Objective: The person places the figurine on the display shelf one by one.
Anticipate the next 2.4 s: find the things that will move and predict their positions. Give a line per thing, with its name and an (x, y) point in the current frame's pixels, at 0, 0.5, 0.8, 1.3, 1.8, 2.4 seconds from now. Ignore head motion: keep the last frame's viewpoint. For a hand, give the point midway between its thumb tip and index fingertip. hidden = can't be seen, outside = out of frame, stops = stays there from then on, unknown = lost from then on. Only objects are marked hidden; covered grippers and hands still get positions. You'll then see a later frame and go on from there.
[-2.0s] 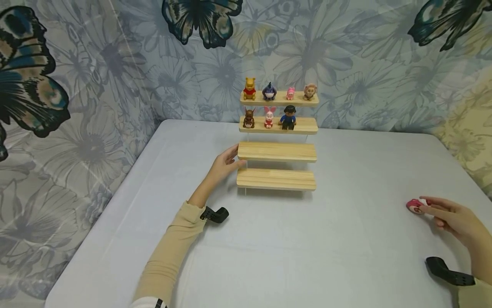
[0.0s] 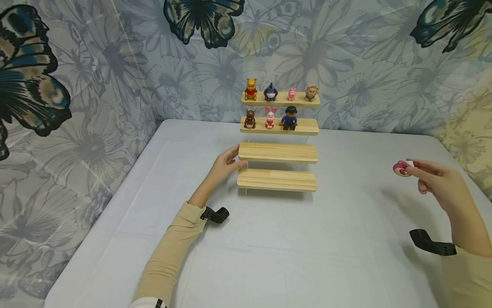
dark pink bear figurine: (402, 169) (384, 152) (375, 145) (358, 133) (334, 122) (314, 123)
right hand: (417, 164) (396, 147) (389, 141) (371, 128) (345, 117) (324, 115)

